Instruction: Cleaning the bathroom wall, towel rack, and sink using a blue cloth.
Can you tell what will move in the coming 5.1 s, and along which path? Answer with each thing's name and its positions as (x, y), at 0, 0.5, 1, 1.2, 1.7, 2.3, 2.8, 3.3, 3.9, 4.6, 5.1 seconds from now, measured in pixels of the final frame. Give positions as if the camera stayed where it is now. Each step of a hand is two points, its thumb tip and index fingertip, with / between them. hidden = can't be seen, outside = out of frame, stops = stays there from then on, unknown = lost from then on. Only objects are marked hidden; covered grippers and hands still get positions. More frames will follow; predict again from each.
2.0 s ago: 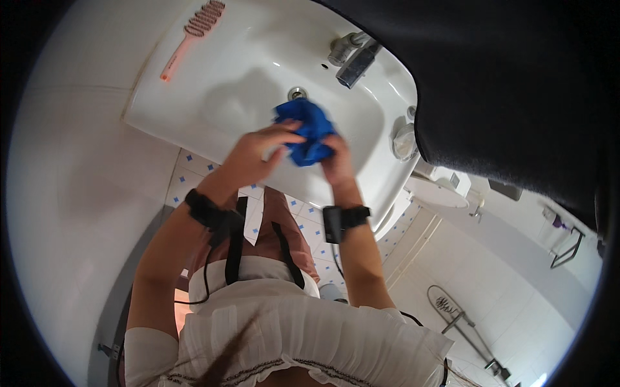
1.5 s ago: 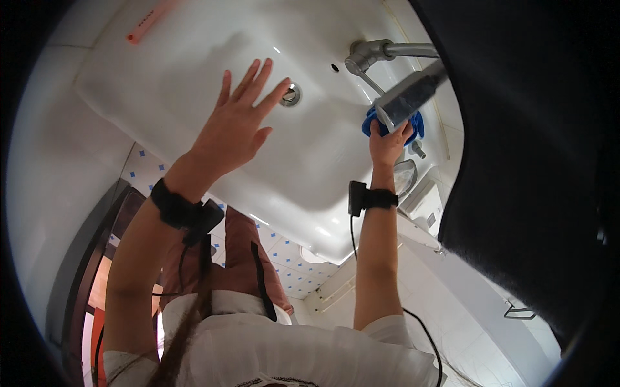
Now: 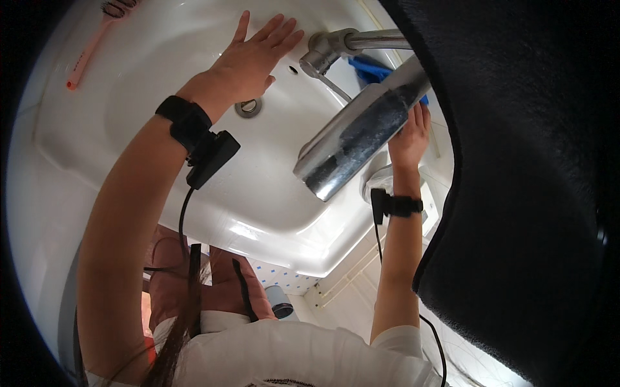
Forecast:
blue cloth: (376, 72) (384, 82) (348, 107) (277, 113) (334, 6) outside (287, 31) (284, 25) outside (124, 32) (140, 125)
pink hairbrush: (107, 20) (107, 20) (107, 20) (107, 20) (107, 20) (107, 20) (107, 20) (124, 15) (103, 62) (49, 94) (61, 69)
left hand: (266, 72)/(300, 31) (267, 77)/(304, 35) (256, 122)/(283, 71) (217, 127)/(232, 66) (170, 138)/(178, 87) (104, 97)/(106, 69) (83, 100)/(80, 69) (97, 69)/(92, 47) (100, 125)/(94, 121) (56, 153)/(49, 148) (59, 132)/(52, 128)
right hand: (394, 111)/(403, 97) (383, 102)/(390, 91) (346, 128)/(352, 109) (294, 122)/(293, 96) (322, 30)/(337, 3) outside (274, 58)/(283, 43) (284, 36)/(312, 10) outside (105, 71)/(96, 56) (154, 110)/(146, 83)

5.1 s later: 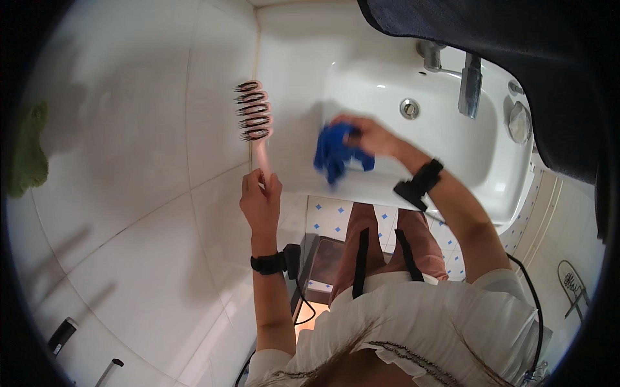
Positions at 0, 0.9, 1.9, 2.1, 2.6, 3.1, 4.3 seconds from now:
blue cloth: (338, 150) (350, 175) (477, 168) (452, 175) (420, 186) (429, 179) (397, 121)
pink hairbrush: (258, 137) (310, 127) (486, 180) (507, 183) (520, 185) (511, 180) (533, 189)
left hand: (274, 174)/(265, 174) (309, 163)/(308, 164) (438, 200)/(436, 193) (463, 197)/(458, 189) (486, 200)/(477, 193) (483, 200)/(477, 189) (381, 112)/(385, 101)
right hand: (343, 138)/(329, 125) (372, 194)/(355, 188) (469, 191)/(474, 176) (439, 202)/(443, 188) (431, 221)/(427, 205) (440, 190)/(434, 176) (443, 66)/(438, 73)

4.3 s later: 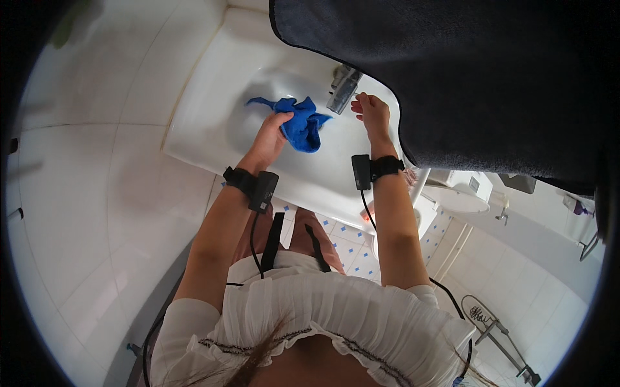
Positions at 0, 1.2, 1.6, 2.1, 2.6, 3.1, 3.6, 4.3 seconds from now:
left hand: (289, 111)/(297, 106) (307, 113)/(314, 105) (308, 113)/(316, 106) (307, 123)/(315, 109) (289, 113)/(293, 119) (305, 108)/(314, 109) (301, 106)/(308, 105) (280, 110)/(297, 114)
right hand: (361, 93)/(355, 98) (355, 95)/(353, 96) (352, 96)/(350, 98) (318, 133)/(321, 107) (338, 111)/(328, 110) (302, 127)/(310, 122) (331, 122)/(335, 108) (340, 111)/(334, 116)

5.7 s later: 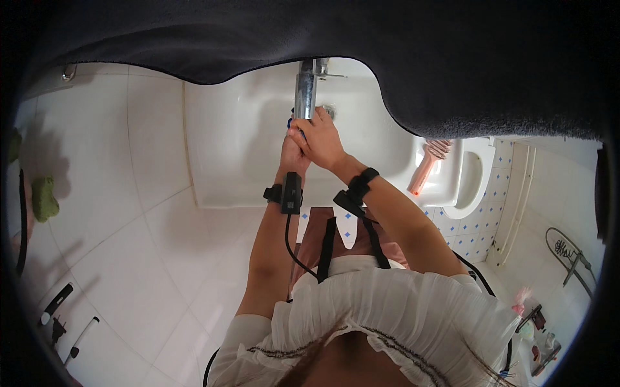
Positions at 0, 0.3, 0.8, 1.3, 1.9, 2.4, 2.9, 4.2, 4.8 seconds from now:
blue cloth: (292, 121) (313, 132) (291, 125) (318, 125) (303, 143) (304, 130) (285, 130) (311, 133) (302, 130)
left hand: (293, 121)/(308, 117) (302, 122)/(312, 121) (291, 115)/(314, 112) (282, 108)/(306, 112) (290, 114)/(306, 114) (285, 111)/(306, 103) (292, 122)/(303, 116) (299, 120)/(309, 121) (285, 117)/(307, 115)
right hand: (292, 135)/(293, 127) (318, 96)/(319, 94) (301, 129)/(297, 117) (336, 89)/(324, 90) (295, 112)/(298, 113) (296, 137)/(296, 124) (287, 125)/(292, 125) (312, 99)/(312, 100) (294, 145)/(294, 131)

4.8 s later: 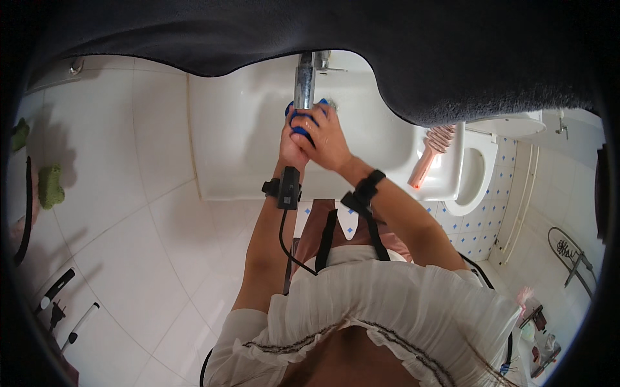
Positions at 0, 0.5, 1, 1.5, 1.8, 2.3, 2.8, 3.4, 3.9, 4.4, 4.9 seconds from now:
blue cloth: (303, 122) (324, 118) (307, 120) (319, 116) (312, 128) (323, 113) (315, 118) (332, 114) (315, 104) (330, 118) (315, 115)
left hand: (286, 109)/(308, 107) (327, 120)/(331, 113) (301, 110)/(305, 110) (282, 110)/(313, 110) (295, 107)/(312, 107) (319, 105)/(318, 96) (282, 110)/(308, 101) (323, 112)/(329, 106) (307, 108)/(323, 101) (319, 117)/(326, 110) (306, 108)/(319, 100)
right hand: (295, 136)/(295, 122) (337, 82)/(336, 90) (317, 126)/(312, 92) (325, 111)/(318, 102) (300, 141)/(309, 124) (328, 90)/(330, 88) (314, 123)/(316, 114) (323, 85)/(325, 87) (308, 118)/(302, 109) (325, 89)/(322, 84) (306, 121)/(304, 116)

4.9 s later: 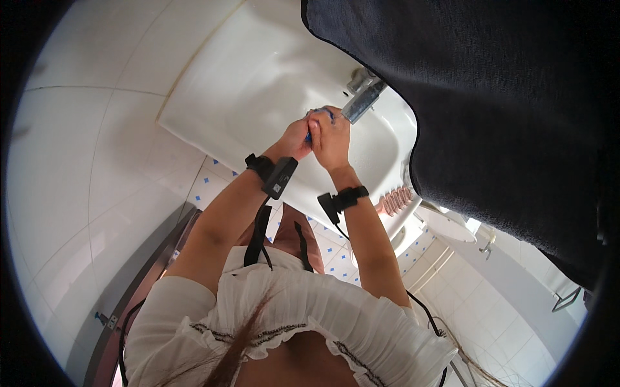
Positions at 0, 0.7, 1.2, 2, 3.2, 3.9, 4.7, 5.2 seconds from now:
blue cloth: (319, 121) (319, 121) (320, 115) (317, 118) (319, 118) (335, 125) (335, 134) (326, 126)
left hand: (313, 110)/(328, 111) (304, 98)/(325, 104) (317, 111)/(327, 120) (309, 66)/(326, 72) (300, 83)/(304, 94) (342, 118)/(346, 111) (322, 107)/(325, 115) (333, 141)/(332, 133)
right hand: (312, 121)/(312, 116) (311, 130)/(323, 110) (318, 111)/(322, 103) (337, 151)/(342, 136) (351, 123)/(347, 123) (303, 132)/(318, 108) (350, 151)/(349, 129) (320, 108)/(322, 102)

